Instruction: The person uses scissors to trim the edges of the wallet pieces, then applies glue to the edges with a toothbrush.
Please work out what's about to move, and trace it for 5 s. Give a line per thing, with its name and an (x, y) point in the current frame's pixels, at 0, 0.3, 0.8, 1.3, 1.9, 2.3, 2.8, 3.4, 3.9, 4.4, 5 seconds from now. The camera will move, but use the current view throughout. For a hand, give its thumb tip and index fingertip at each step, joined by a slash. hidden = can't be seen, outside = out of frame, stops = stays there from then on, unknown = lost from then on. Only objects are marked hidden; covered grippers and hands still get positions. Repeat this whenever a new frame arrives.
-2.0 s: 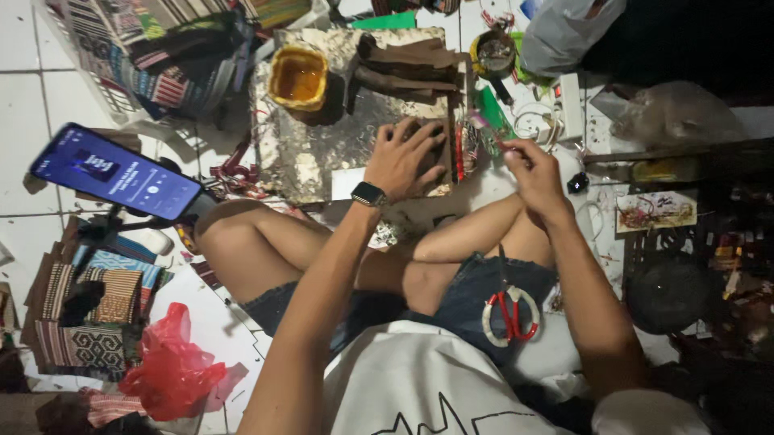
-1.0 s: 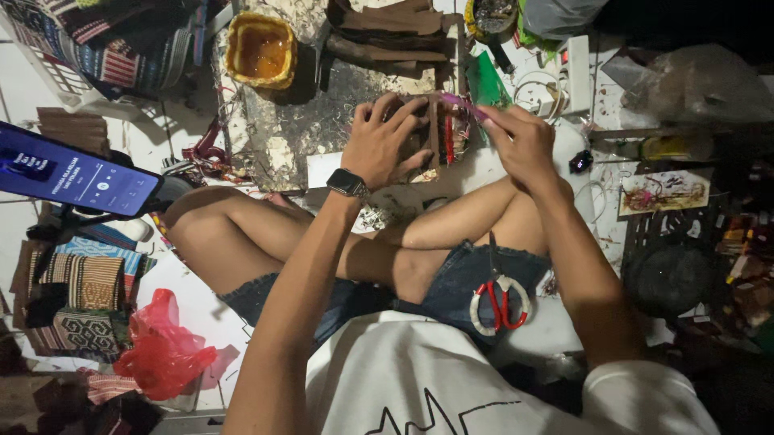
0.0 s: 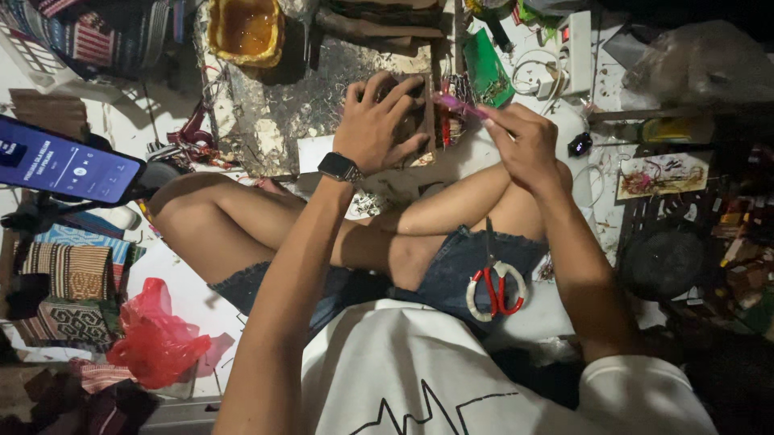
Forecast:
pink toothbrush: (474, 111) (476, 135) (480, 161) (294, 44) (269, 38) (270, 36) (347, 28) (479, 108) (472, 122) (475, 134) (480, 128)
left hand: (425, 134)/(409, 105) (421, 131)/(411, 105) (422, 131)/(409, 107) (402, 127)/(406, 115) (407, 122)/(407, 112) (405, 126)/(403, 117) (417, 135)/(408, 105) (420, 136)/(412, 107) (422, 132)/(409, 102) stops
right hand: (490, 119)/(480, 105) (493, 140)/(482, 129) (497, 161)/(486, 157) (327, 64)/(309, 45) (302, 47)/(300, 55) (299, 48)/(282, 33) (380, 59)/(353, 29) (492, 118)/(482, 107) (487, 128)/(479, 117) (490, 136)/(479, 129) (492, 132)/(483, 123)

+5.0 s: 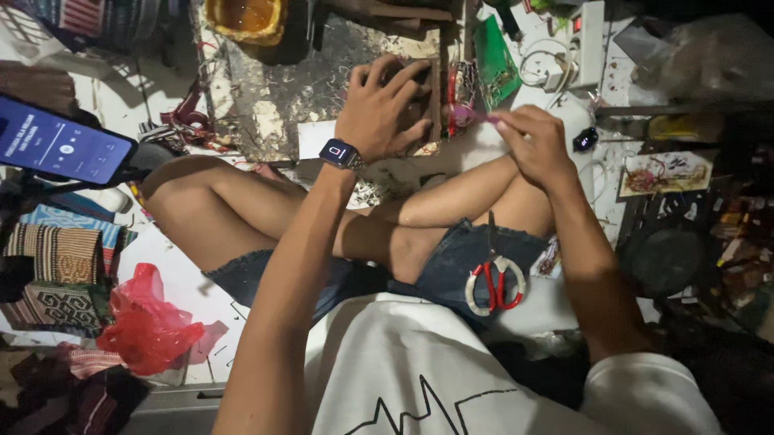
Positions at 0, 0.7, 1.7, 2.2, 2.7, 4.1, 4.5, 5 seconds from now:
pink toothbrush: (486, 118) (482, 147) (481, 139) (478, 154) (478, 77) (481, 146) (479, 143) (404, 97)
right hand: (498, 123)/(490, 113) (496, 150)/(486, 140) (495, 143)/(486, 131) (494, 156)/(485, 147) (499, 88)/(492, 74) (499, 149)/(488, 143) (496, 147)/(486, 141) (639, 162)/(633, 141)

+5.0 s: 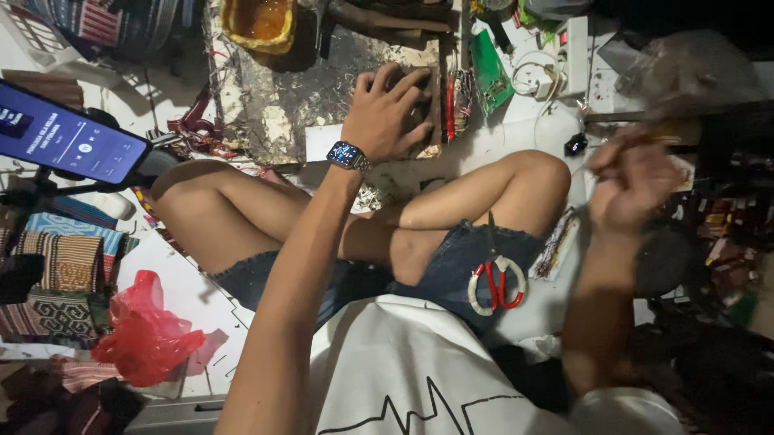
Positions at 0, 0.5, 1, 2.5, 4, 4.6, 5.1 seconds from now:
pink toothbrush: (411, 97) (309, 32) (276, 21) (487, 98) (484, 84) (484, 85) (481, 90)
right hand: (633, 152)/(626, 133) (343, 54)/(330, 38) (298, 28)/(293, 27) (501, 108)/(498, 99) (498, 90)/(495, 81) stops

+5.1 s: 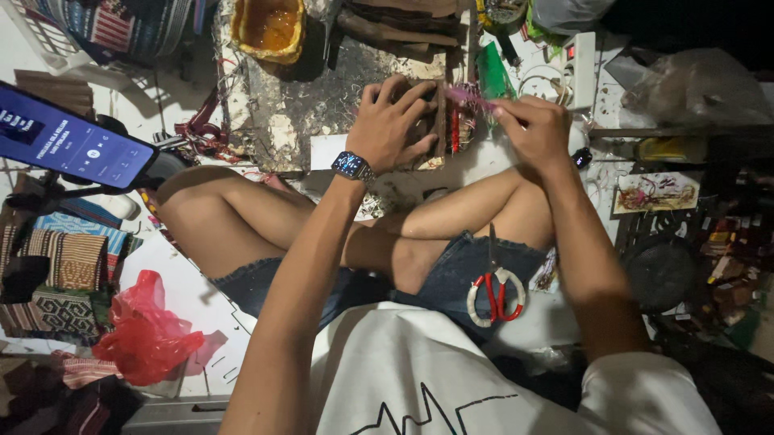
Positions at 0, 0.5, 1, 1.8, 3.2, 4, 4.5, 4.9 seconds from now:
pink toothbrush: (483, 104) (484, 123) (485, 136) (486, 150) (481, 120) (486, 137) (524, 159) (546, 157)
left hand: (434, 136)/(425, 105) (434, 135)/(422, 107) (435, 134)/(422, 108) (434, 132)/(422, 107) (433, 130)/(425, 107) (434, 130)/(425, 107) (429, 110)/(430, 81) (414, 89)/(431, 73)
right hand: (497, 109)/(494, 100) (497, 126)/(491, 122) (500, 135)/(494, 132) (499, 148)/(494, 145) (498, 124)/(491, 116) (502, 138)/(495, 136) (538, 170)/(530, 163) (556, 172)/(550, 160)

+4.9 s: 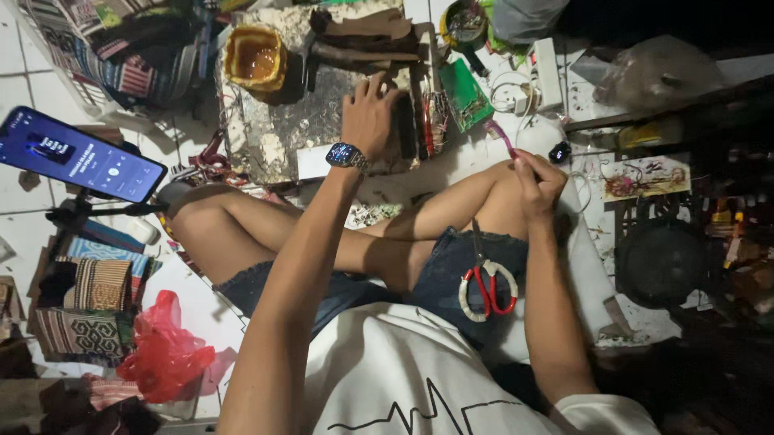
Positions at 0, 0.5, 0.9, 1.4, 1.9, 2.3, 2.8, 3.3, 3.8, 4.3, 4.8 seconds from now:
pink toothbrush: (509, 147) (512, 147) (545, 142) (440, 178) (402, 180) (380, 204) (388, 204) (377, 168) (382, 156) stops
brown leather wallet piece: (405, 126) (416, 121) (395, 141) (376, 174) (351, 183) (318, 193) (305, 198) (284, 200) (305, 194) (338, 186) (344, 193)
left hand: (384, 103)/(399, 89) (409, 106)/(407, 91) (382, 134)/(366, 112) (344, 160)/(334, 143) (334, 185)/(333, 172) (305, 194)/(300, 187) (291, 200)/(283, 194) (272, 201)/(265, 193) (301, 202)/(285, 193) (333, 195)/(327, 187) (342, 197)/(338, 200)
right hand: (519, 159)/(515, 150) (520, 156)/(514, 150) (547, 153)/(527, 141) (406, 207)/(406, 193) (373, 208)/(388, 205) (355, 216)/(360, 212) (365, 221)/(369, 216) (382, 184)/(385, 171) (378, 173)/(392, 155) (468, 279)/(477, 263) (463, 293)/(480, 262)

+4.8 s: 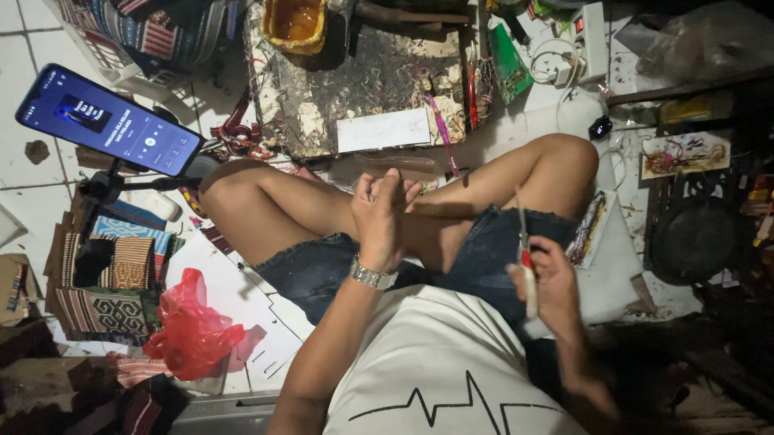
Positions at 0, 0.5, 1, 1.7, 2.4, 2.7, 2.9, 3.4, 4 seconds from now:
red and white scissors: (525, 248) (445, 235) (447, 228) (445, 227) (450, 229) (455, 222) (470, 224) (531, 228) (530, 234)
brown leather wallet piece: (394, 167) (397, 181) (402, 185) (402, 187) (394, 188) (374, 188) (358, 187) (346, 177) (257, 238)
left hand: (393, 171)/(387, 175) (399, 186)/(389, 187) (397, 194)/(389, 194) (402, 193)/(392, 192) (397, 194)/(387, 193) (378, 192)/(370, 195) (356, 190)/(348, 193) (346, 185)/(339, 189) (261, 243)/(241, 243)
right hand: (511, 270)/(529, 240) (431, 233)/(430, 222) (432, 224)/(438, 229) (431, 223)/(434, 219) (434, 224)/(435, 228) (452, 225)/(434, 218) (484, 220)/(457, 234) (511, 226)/(527, 225) (529, 225)/(567, 199)

